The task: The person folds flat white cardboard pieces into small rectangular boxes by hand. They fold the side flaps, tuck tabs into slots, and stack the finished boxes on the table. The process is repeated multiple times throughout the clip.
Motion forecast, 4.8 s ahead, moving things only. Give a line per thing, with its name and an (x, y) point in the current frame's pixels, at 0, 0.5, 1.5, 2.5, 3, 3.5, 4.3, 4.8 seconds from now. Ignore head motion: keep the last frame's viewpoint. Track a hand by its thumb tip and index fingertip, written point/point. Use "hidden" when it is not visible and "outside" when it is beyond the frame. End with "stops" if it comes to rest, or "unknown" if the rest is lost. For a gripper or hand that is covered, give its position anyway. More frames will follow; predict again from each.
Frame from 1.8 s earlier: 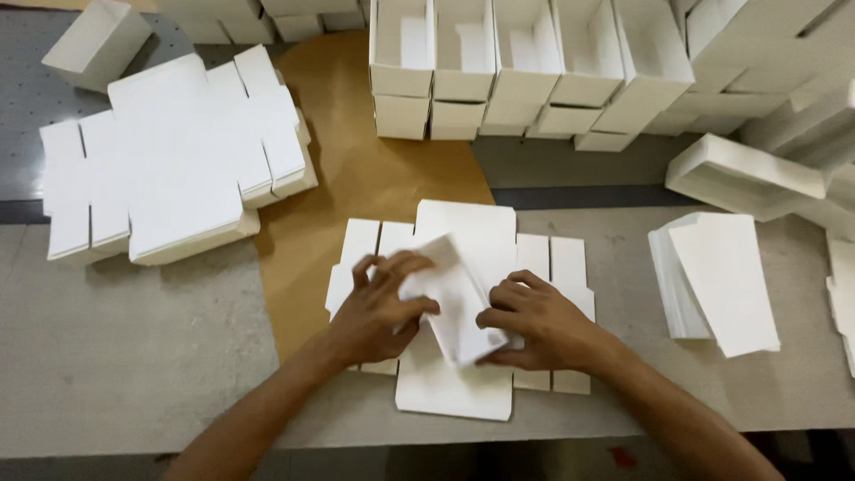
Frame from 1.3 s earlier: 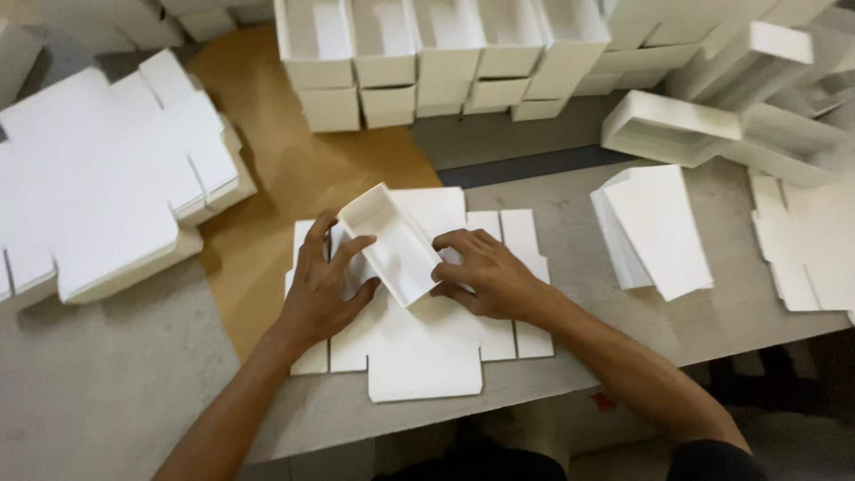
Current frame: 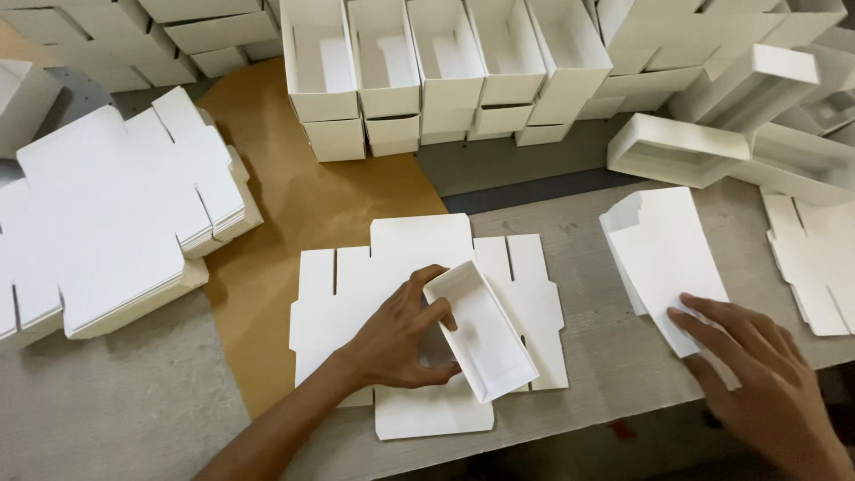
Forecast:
folded white cardboard box: (481, 330) (467, 341) (462, 335) (469, 337) (471, 340) (462, 334) (457, 326) (554, 96)
white cardboard insert card: (672, 271) (579, 344) (461, 330) (464, 336) (466, 340) (456, 334) (454, 326) hidden
left hand: (456, 369)/(452, 324) (446, 333)/(428, 320) (418, 292)/(440, 274) (431, 283)/(434, 276) (449, 292)/(435, 277) (459, 304)/(433, 274) (338, 163)/(327, 114) (374, 248)/(376, 211)
right hand: (691, 355)/(675, 314) (638, 404)/(630, 379) (491, 387)/(450, 371) (497, 406)/(479, 390) (508, 414)/(477, 396) (508, 406)/(463, 385) (472, 399)/(464, 384) (602, 167)/(582, 181)

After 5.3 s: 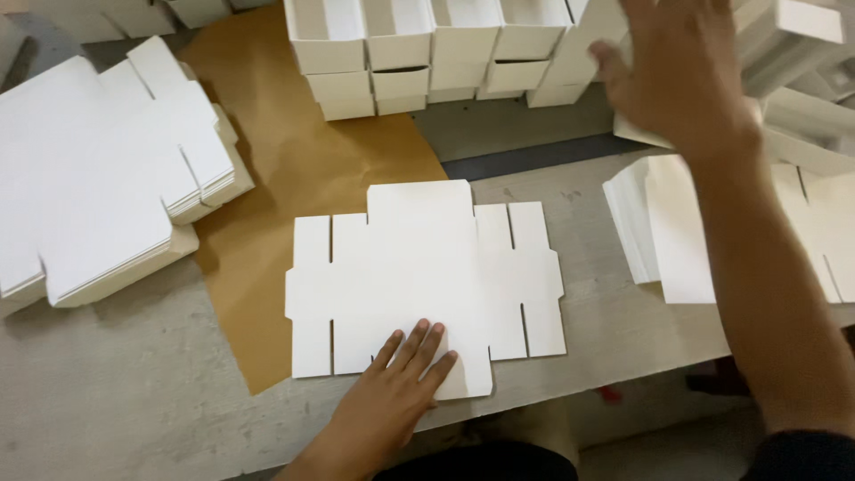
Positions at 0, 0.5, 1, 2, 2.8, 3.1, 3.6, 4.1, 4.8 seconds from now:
flat white die-cut box blank: (425, 287) (433, 292) (435, 290) (432, 279) (432, 279) (447, 281) (446, 282) (439, 278) (436, 279)
left hand: (426, 399)/(451, 356) (459, 390)/(477, 370) (368, 373)/(406, 332) (396, 320)/(395, 303) (379, 328)/(381, 320) (398, 380)/(400, 351) (414, 346)/(394, 350) (411, 332)/(411, 298) (432, 341)/(430, 303)

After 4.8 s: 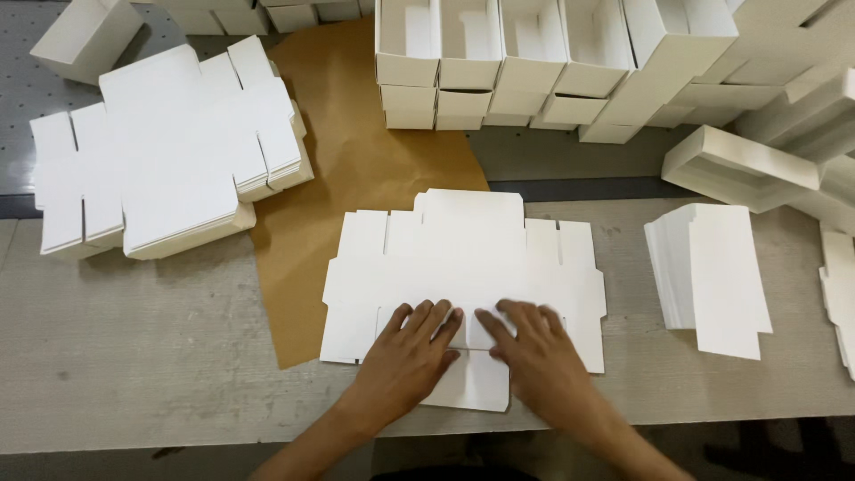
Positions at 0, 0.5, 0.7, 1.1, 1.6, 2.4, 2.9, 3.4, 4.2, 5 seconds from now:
flat white die-cut box blank: (465, 291) (464, 294) (464, 290) (464, 277) (465, 284) (463, 284) (468, 270) (463, 292) (449, 274) (446, 273)
left hand: (454, 348)/(458, 311) (428, 340)/(461, 317) (417, 328)/(459, 313) (447, 293)/(463, 243) (440, 301)/(456, 251) (448, 312)/(474, 274) (429, 280)/(434, 286) (414, 294)/(461, 283) (400, 306)/(422, 272) (408, 303)/(420, 260)
right hand: (509, 356)/(479, 311) (504, 344)/(484, 329) (508, 332)/(482, 316) (489, 291)/(486, 242) (446, 307)/(449, 249) (512, 305)/(533, 250) (574, 379)/(580, 286) (546, 384)/(505, 357) (493, 302)/(511, 271) (485, 335)/(480, 253)

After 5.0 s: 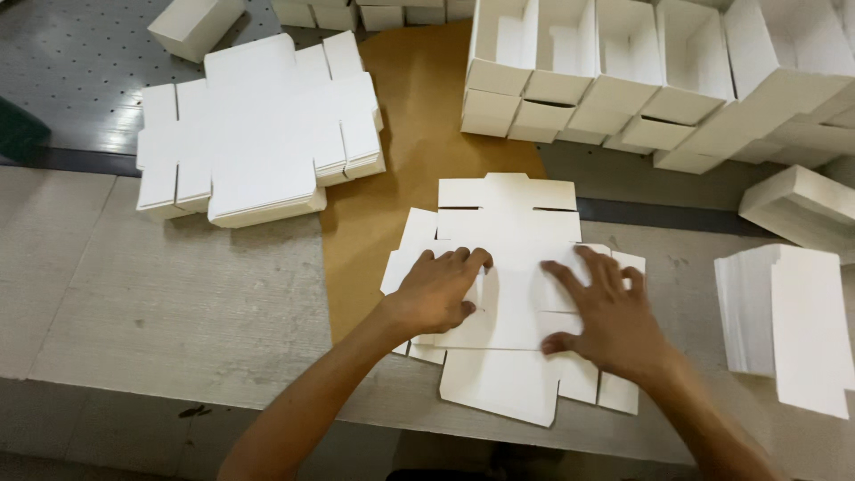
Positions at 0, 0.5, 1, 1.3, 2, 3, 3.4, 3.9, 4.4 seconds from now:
flat white die-cut box blank: (508, 283) (505, 282) (529, 271) (528, 262) (528, 274) (509, 263) (508, 258) (514, 263) (540, 286)
left hand: (466, 307)/(483, 267) (485, 356)/(506, 345) (506, 364)/(491, 351) (503, 329)/(513, 294) (509, 336)/(516, 311) (500, 318)/(501, 295) (492, 309)/(495, 268) (503, 322)/(527, 302) (434, 271)/(452, 275)
right hand: (539, 350)/(544, 268) (554, 358)/(545, 352) (537, 366)/(524, 359) (533, 337)/(533, 291) (547, 349)/(554, 291) (526, 323)/(528, 296) (500, 323)/(501, 265) (547, 341)/(572, 286) (622, 308)/(605, 291)

